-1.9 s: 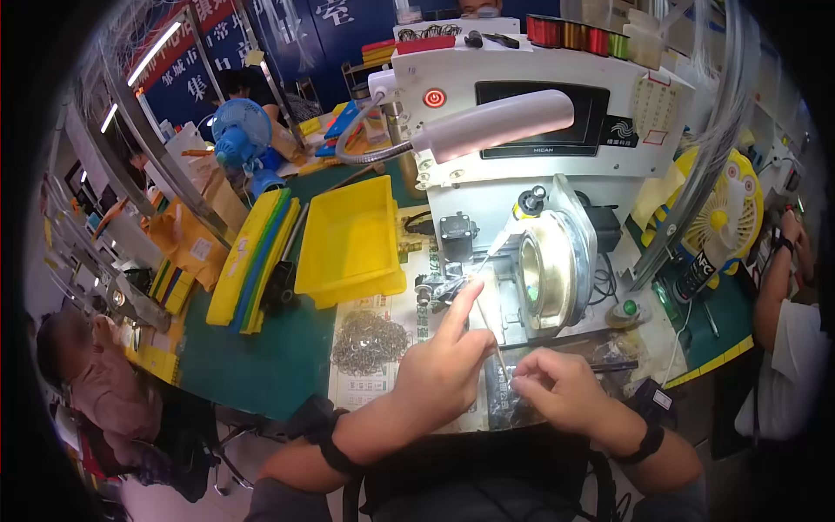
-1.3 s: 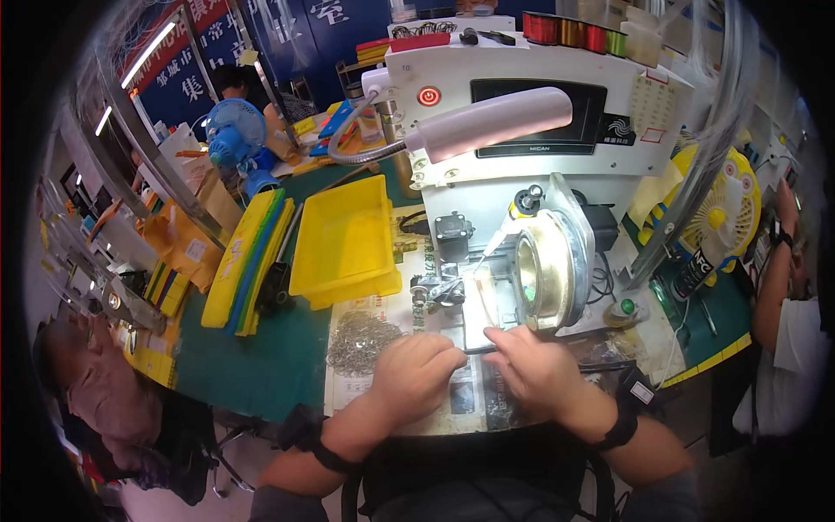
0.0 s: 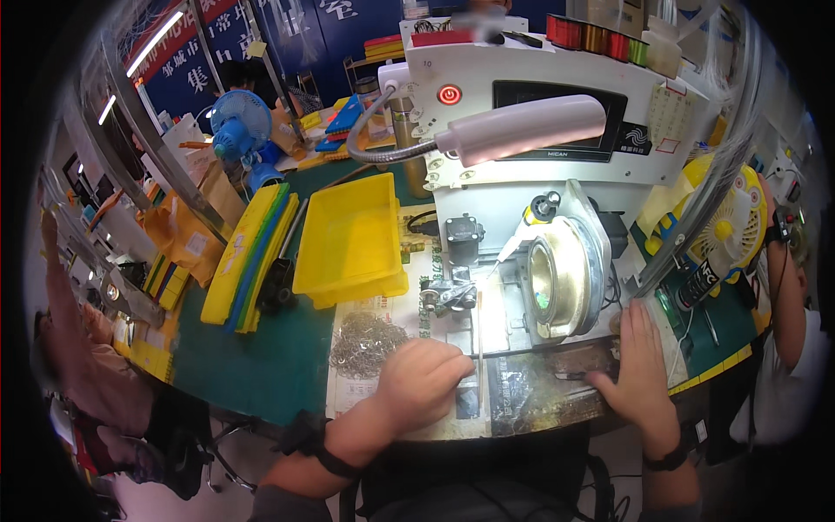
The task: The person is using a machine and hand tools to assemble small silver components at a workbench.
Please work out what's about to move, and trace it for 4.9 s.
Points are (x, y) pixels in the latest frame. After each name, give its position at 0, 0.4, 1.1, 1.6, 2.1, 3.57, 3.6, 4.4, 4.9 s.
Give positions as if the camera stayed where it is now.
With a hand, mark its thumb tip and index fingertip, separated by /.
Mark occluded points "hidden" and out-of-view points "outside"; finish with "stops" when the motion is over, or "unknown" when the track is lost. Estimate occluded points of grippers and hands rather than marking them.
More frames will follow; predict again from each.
left hand: (453, 376)/(467, 369) (438, 373)/(451, 371) (418, 355)/(419, 352) (413, 336)/(399, 323) (408, 334)/(400, 327) (390, 343)/(387, 336) (389, 343)/(387, 336) (388, 337)/(384, 331) (372, 331)/(367, 332)

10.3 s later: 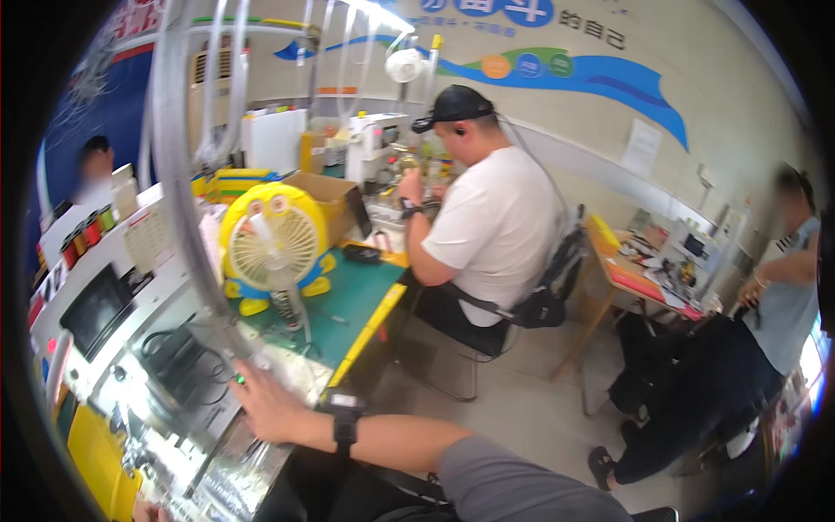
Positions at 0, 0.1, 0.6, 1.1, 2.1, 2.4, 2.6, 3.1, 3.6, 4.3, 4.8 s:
black metal tweezers: (259, 442) (259, 442) (259, 442) (265, 446) (154, 450) (150, 445) (149, 445) (218, 472) (222, 446) stops
small silver pin with thread: hidden hidden hidden hidden hidden hidden hidden hidden (165, 454) (148, 448) (154, 462)
left hand: (165, 513)/(166, 513) (163, 517)/(162, 520) (144, 500)/(127, 471) (143, 470)/(151, 467) (149, 479)/(155, 479) (152, 481)/(157, 481) (154, 485)/(158, 485) (93, 464)/(92, 465) (175, 476)/(174, 482) (154, 465)/(159, 476) (152, 474)/(155, 476)
right hand: (248, 416)/(236, 380) (252, 420)/(238, 387) (268, 414)/(257, 401) (280, 444)/(276, 436) (164, 448)/(171, 471) (161, 444)/(171, 470) (159, 444)/(170, 470) (242, 480)/(242, 478) (171, 469)/(173, 458) (141, 428)/(143, 436) (162, 473)/(171, 473)

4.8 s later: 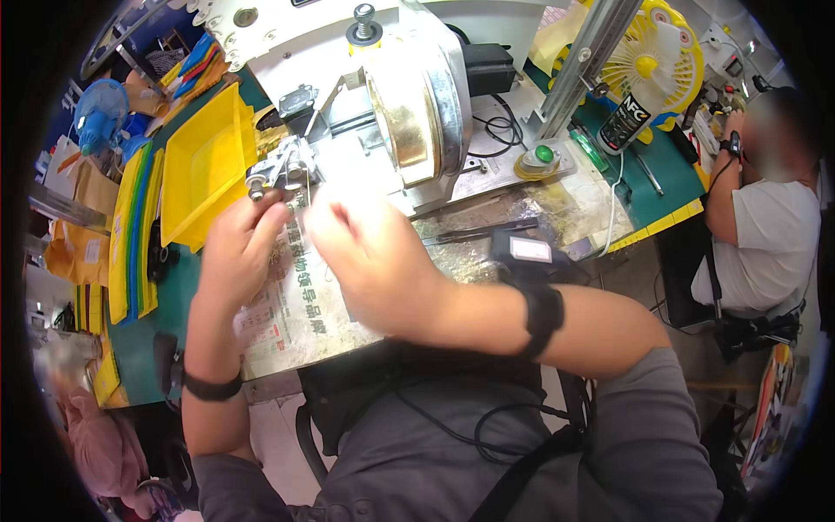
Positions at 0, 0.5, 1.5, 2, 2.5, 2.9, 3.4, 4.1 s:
small silver pin with thread: (308, 198) (359, 249) (354, 256) (347, 246) (351, 251) (349, 246) (355, 247) (360, 258)
left hand: (282, 209)/(283, 212) (351, 272)/(345, 251) (347, 265)/(336, 260) (340, 255)/(332, 248) (341, 259)/(333, 253) (339, 255)/(331, 249) (345, 255)/(335, 250) (356, 263)/(345, 255)
right hand: (312, 222)/(327, 226) (365, 242)/(365, 247) (371, 264)/(364, 241) (485, 417)/(502, 411) (490, 445)/(499, 426) (410, 363)/(425, 373) (329, 385)/(336, 371) (436, 344)/(433, 335)

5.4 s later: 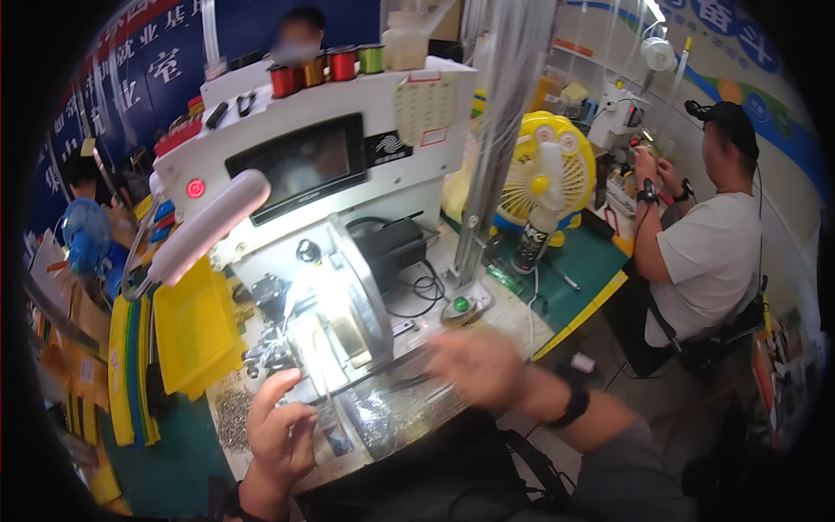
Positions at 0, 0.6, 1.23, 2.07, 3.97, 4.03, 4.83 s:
white glue bottle with teal nozzle: (552, 187) (605, 122) (351, 383) (348, 374) (329, 429) (334, 429) (339, 423)
green lighter: (502, 278) hidden hidden hidden (495, 272) (495, 274) (400, 403)
small silver pin with thread: (318, 411) (319, 408) (340, 407) (339, 406) (311, 400) (312, 399) (329, 392)
left hand: (310, 409)/(304, 408) (315, 410)/(309, 408) (338, 410)/(325, 404) (337, 411)/(327, 405) (308, 405)/(311, 405) (311, 403)/(313, 403) (325, 397)/(321, 396)
right hand: (440, 361)/(434, 335) (586, 140)/(590, 145) (399, 388)/(404, 342) (389, 381)/(397, 344) (496, 280)/(502, 272) (498, 281)/(504, 272) (404, 412)/(397, 407)

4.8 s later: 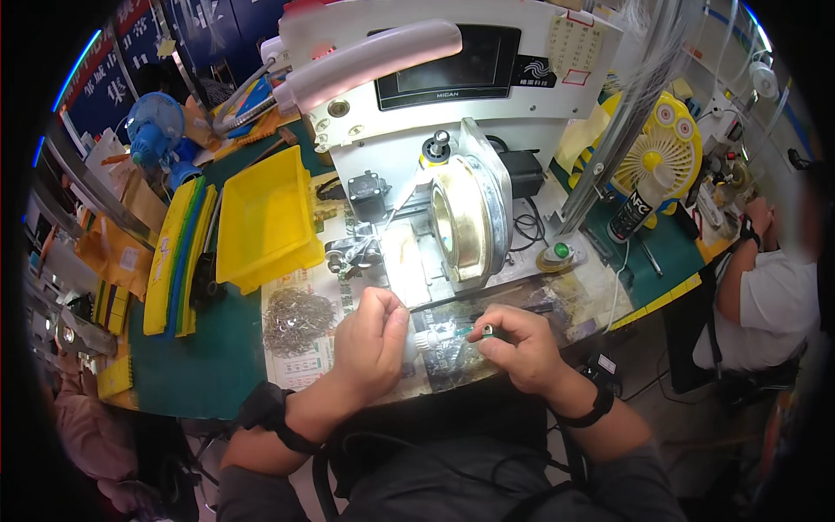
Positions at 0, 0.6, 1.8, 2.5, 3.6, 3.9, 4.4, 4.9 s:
white glue bottle with teal nozzle: (415, 341) (418, 342) (405, 349) (542, 323) (502, 279) (502, 279) (659, 256) (719, 152)
green lighter: (487, 333) (485, 331) (603, 258) stops
small silver pin with thread: (406, 308) (408, 308) (396, 313) (422, 329) (424, 326) (425, 325) (427, 324) (405, 323)
left hand: (400, 312)/(395, 310) (403, 313)/(398, 310) (390, 317)/(386, 317) (417, 334)/(408, 326) unknown
right hand: (480, 345)/(473, 339) (479, 344)/(471, 338) (423, 385)/(427, 347) (535, 350)/(540, 306) (479, 307)/(502, 256) (471, 308)/(495, 260) (672, 278)/(665, 235) (713, 143)/(713, 145)

